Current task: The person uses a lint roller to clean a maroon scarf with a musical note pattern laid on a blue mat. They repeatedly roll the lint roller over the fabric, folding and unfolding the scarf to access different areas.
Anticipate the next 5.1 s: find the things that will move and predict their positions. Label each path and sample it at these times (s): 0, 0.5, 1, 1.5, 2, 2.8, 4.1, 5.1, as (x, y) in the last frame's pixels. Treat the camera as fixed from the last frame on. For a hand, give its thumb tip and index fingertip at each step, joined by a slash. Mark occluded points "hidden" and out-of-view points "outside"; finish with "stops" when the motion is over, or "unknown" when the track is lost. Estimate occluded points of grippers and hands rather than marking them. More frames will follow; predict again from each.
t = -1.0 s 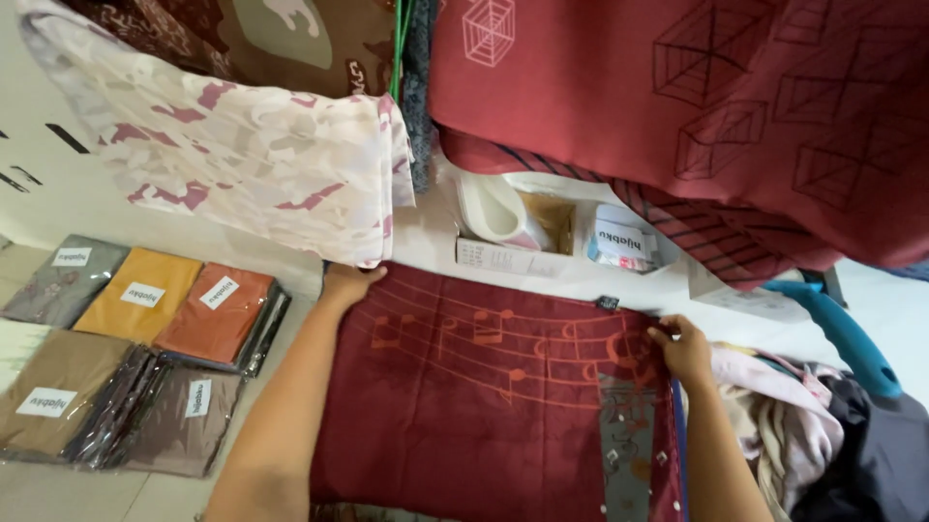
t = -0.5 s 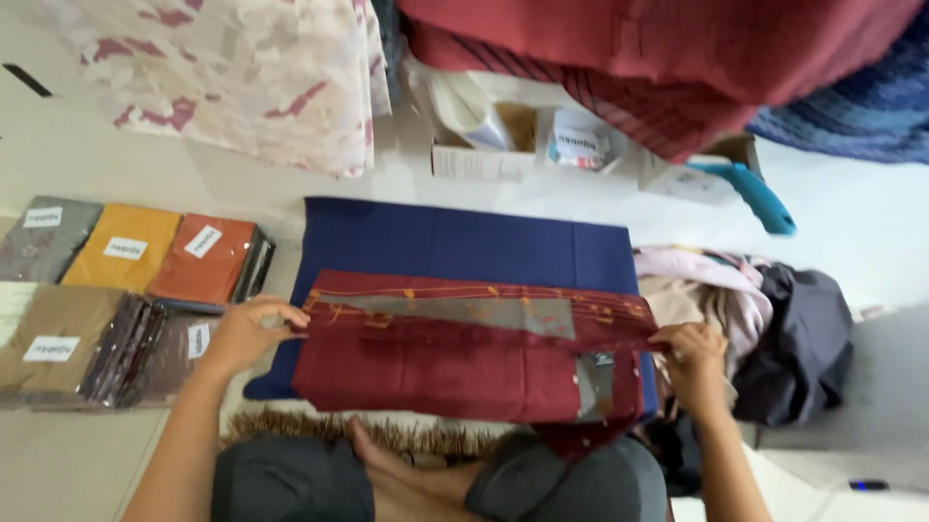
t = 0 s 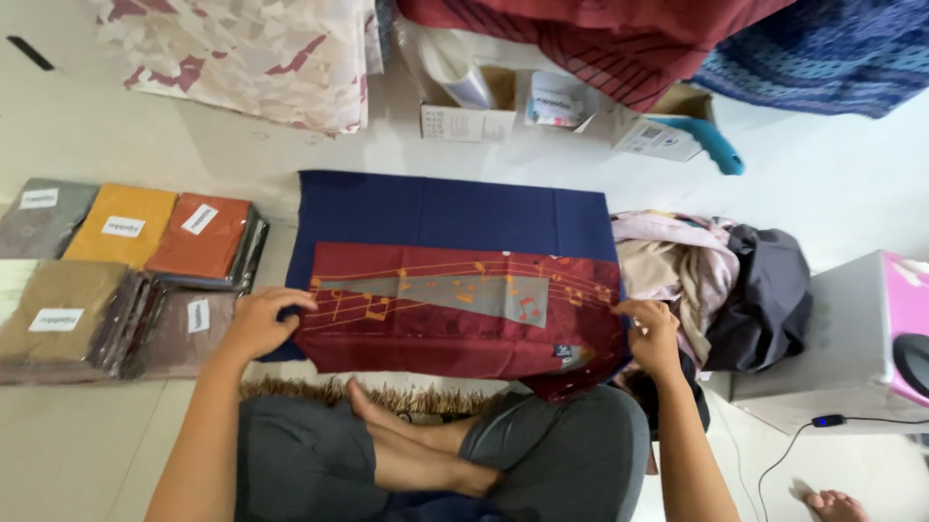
maroon scarf with musical notes: (462, 316) (460, 310) (473, 345) (464, 284) (460, 274) (456, 286) (461, 270) (461, 270)
blue-handled lint roller: (703, 136) (703, 136) (703, 136) (703, 136) (703, 136) (703, 136) (397, 207) (390, 217)
left hand: (304, 312)/(315, 309) (323, 240)/(323, 236) (252, 305)/(253, 299) (297, 162)/(290, 166) (345, 183)/(331, 172) (359, 217)/(343, 196) (346, 213)/(345, 194) (345, 215)/(342, 195)
right hand: (631, 325)/(615, 310) (596, 262)/(600, 255) (692, 348)/(691, 346) (650, 180)/(658, 187) (585, 194)/(604, 187) (590, 219)/(604, 204) (420, 207)/(408, 203) (411, 218)/(400, 211)

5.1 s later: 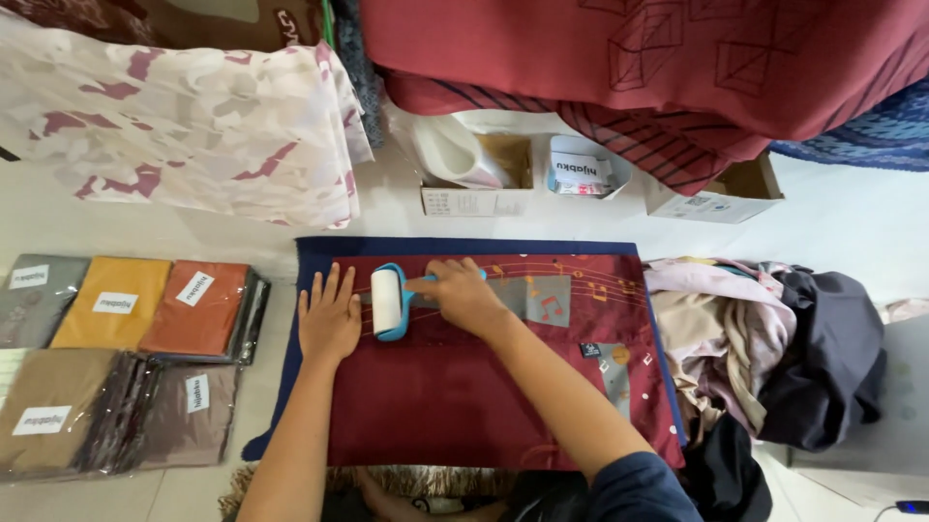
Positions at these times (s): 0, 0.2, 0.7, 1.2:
blue-handled lint roller: (404, 300) (455, 293) (654, 298) (399, 314)
right hand: (426, 296)/(414, 289) (483, 292)/(465, 286) (679, 298)/(660, 286) (424, 312)/(409, 305)

